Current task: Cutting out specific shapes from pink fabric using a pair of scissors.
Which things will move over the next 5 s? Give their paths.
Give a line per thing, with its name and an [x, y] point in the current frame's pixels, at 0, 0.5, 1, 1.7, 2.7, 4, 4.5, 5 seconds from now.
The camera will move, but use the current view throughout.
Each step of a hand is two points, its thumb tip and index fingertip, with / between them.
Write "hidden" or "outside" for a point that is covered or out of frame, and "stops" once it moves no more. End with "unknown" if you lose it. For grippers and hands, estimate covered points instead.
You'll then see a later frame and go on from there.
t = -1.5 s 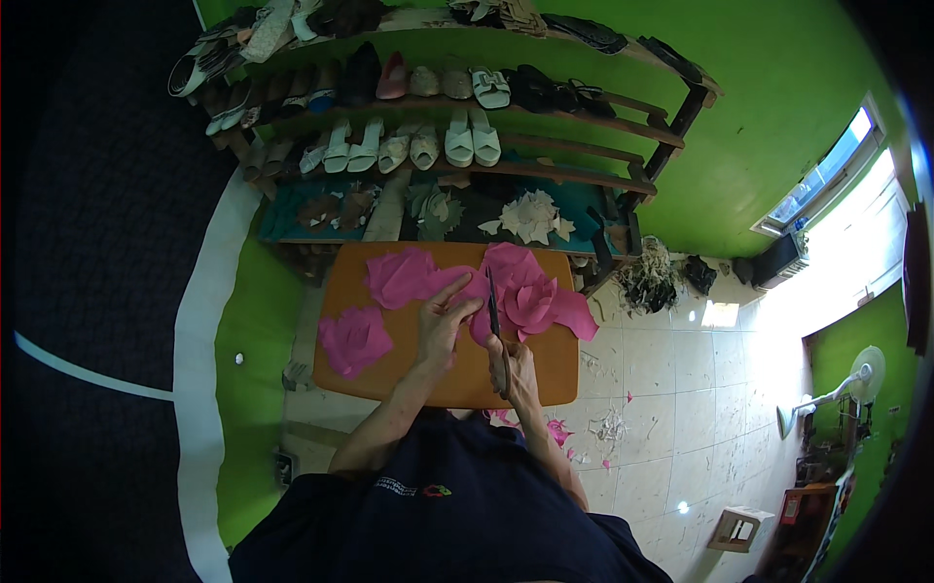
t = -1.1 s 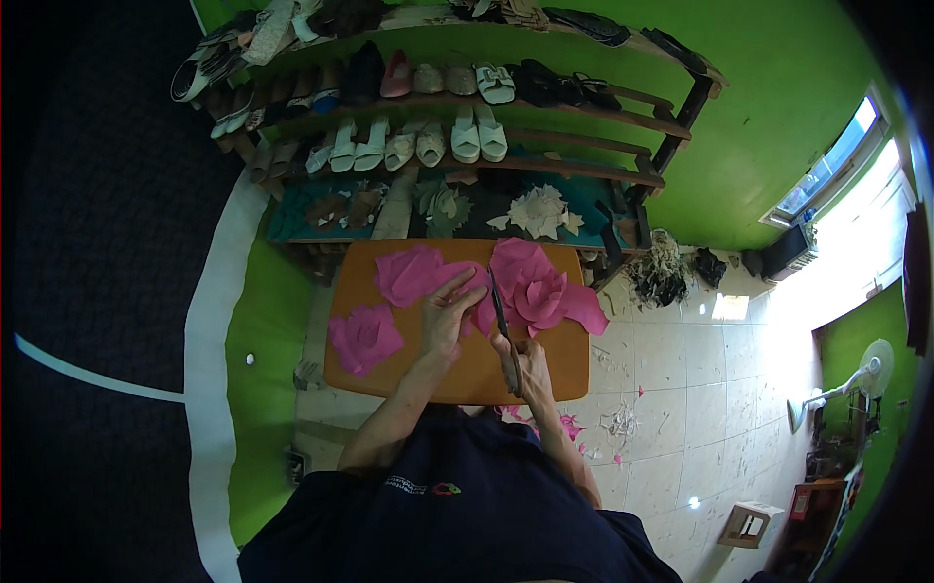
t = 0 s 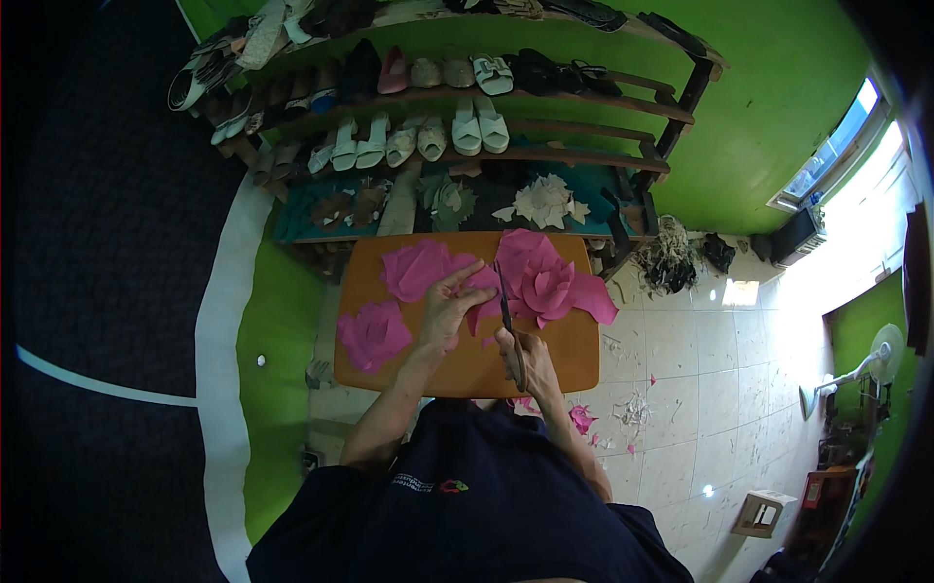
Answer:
large dark scissors: [508, 321] [511, 319] [510, 323] [507, 330] [509, 324] [509, 339] [527, 377] [556, 387]
small pink fabric piece: [480, 287] [482, 286] [475, 282] [471, 283] [482, 288] [483, 311] [378, 321] [377, 331]
left hand: [488, 295]/[482, 266] [487, 290]/[480, 257] [480, 291]/[477, 250] [475, 294]/[477, 255] [490, 303]/[486, 260] [497, 322]/[472, 290] [390, 334]/[384, 296] [510, 350]/[488, 326]
right hand: [498, 331]/[506, 358] [503, 326]/[508, 356] [500, 331]/[520, 361] [502, 342]/[519, 372] [505, 331]/[511, 360] [507, 343]/[511, 371] [520, 377]/[526, 396] [548, 389]/[549, 418]

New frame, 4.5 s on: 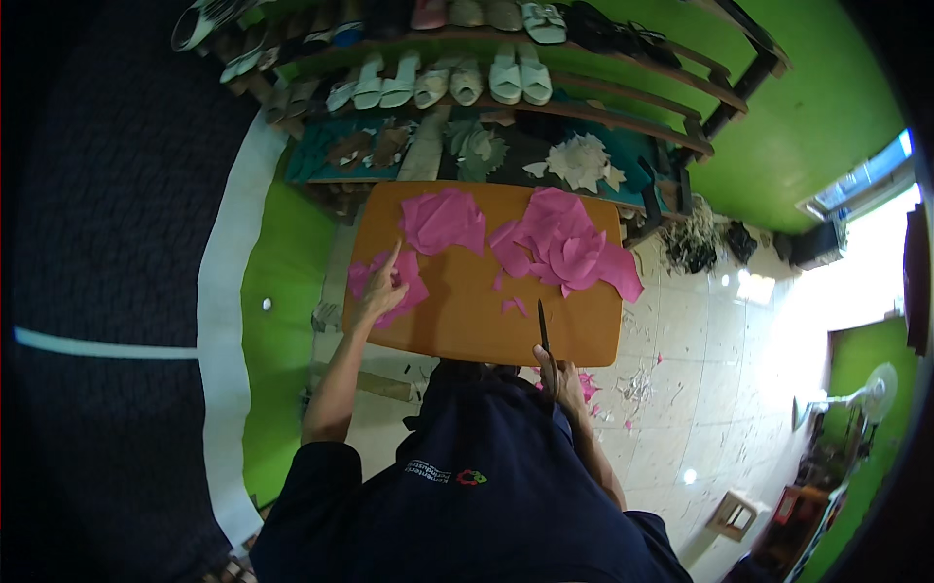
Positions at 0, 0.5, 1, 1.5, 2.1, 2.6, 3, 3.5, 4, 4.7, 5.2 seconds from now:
large dark scissors: [547, 350] [574, 364] [607, 356] [573, 347] [580, 355] [566, 325] [586, 287] [606, 291] [573, 289] [539, 293] [546, 292]
large pink fabric piece: [441, 220] [441, 220] [441, 220] [441, 220] [449, 216] [462, 227] [508, 317] [574, 284] [502, 256] [511, 239] [526, 239]
tiny pink fabric scraps: [512, 305] [521, 307] [553, 375] hidden hidden hidden hidden hidden hidden hidden hidden
left hand: [405, 288]/[403, 247] [529, 314]/[508, 286] [553, 378]/[561, 366] [422, 271]/[418, 267] [432, 238]/[409, 221] [427, 234]/[436, 204] [471, 273]/[505, 261] [529, 344]/[527, 290] [511, 258]/[503, 225] [528, 247]/[511, 210] [534, 244]/[519, 209]
right hand: [540, 350]/[543, 369] [566, 366]/[563, 394] [598, 361]/[593, 391] [562, 356]/[570, 380] [568, 357]/[570, 384] [556, 328]/[558, 353] [546, 296]/[554, 301] [556, 287]/[565, 301] [542, 295]/[549, 304] [522, 308]/[532, 323] [526, 303]/[541, 328]

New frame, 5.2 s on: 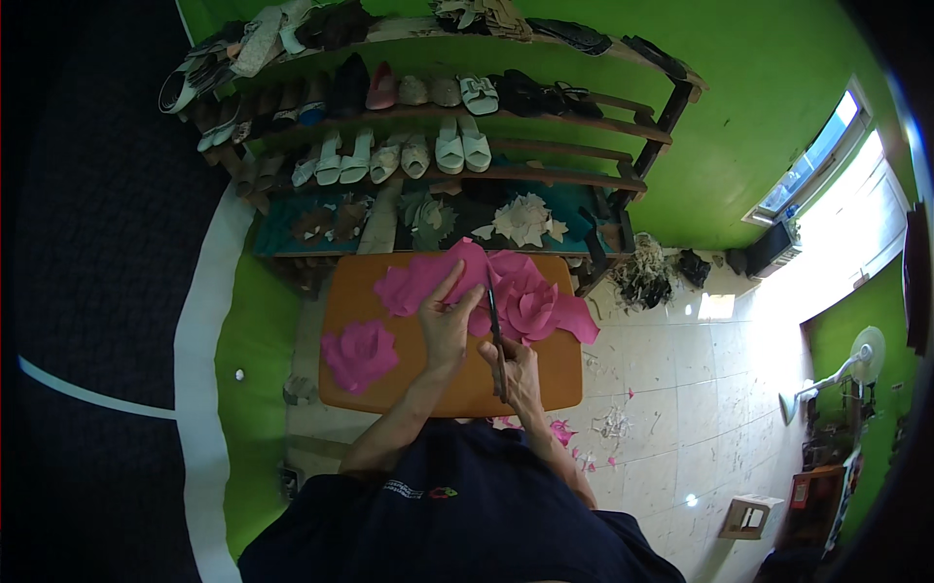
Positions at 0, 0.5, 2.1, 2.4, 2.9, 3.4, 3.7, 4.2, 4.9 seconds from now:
large dark scissors: [496, 332] [505, 331] [493, 348] [491, 348] [491, 347] [493, 346] [491, 347] [485, 363] [485, 364]
large pink fabric piece: [464, 277] [486, 288] [473, 267] [471, 270] [473, 266] [475, 273] [470, 273] [446, 299] [459, 321]
left hand: [479, 290]/[464, 262] [493, 305]/[478, 276] [468, 299]/[465, 262] [468, 302]/[466, 264] [467, 303]/[466, 265] [477, 315]/[471, 270] [476, 317]/[467, 271] [435, 313]/[452, 281] [455, 341]/[476, 297]
right hand: [479, 343]/[497, 366] [489, 337]/[500, 358] [481, 370]/[492, 378] [475, 366]/[494, 378] [474, 366]/[499, 382] [473, 361]/[495, 375] [473, 363]/[500, 380] [471, 386]/[503, 394] [477, 377]/[493, 391]

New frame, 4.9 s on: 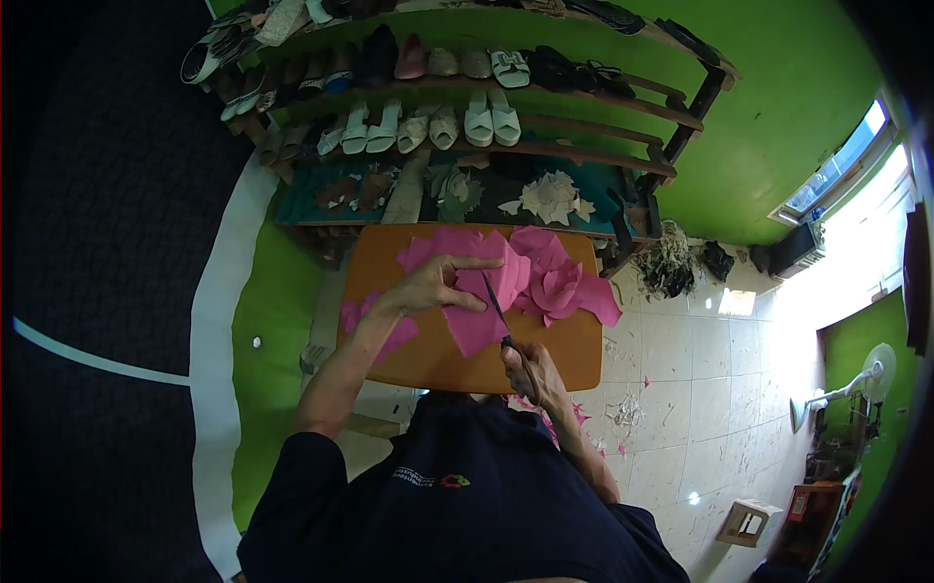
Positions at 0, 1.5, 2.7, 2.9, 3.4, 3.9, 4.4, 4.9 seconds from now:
large pink fabric piece: [483, 291] [489, 294] [504, 295] [503, 293] [504, 288] [503, 284] [503, 276] [502, 272]

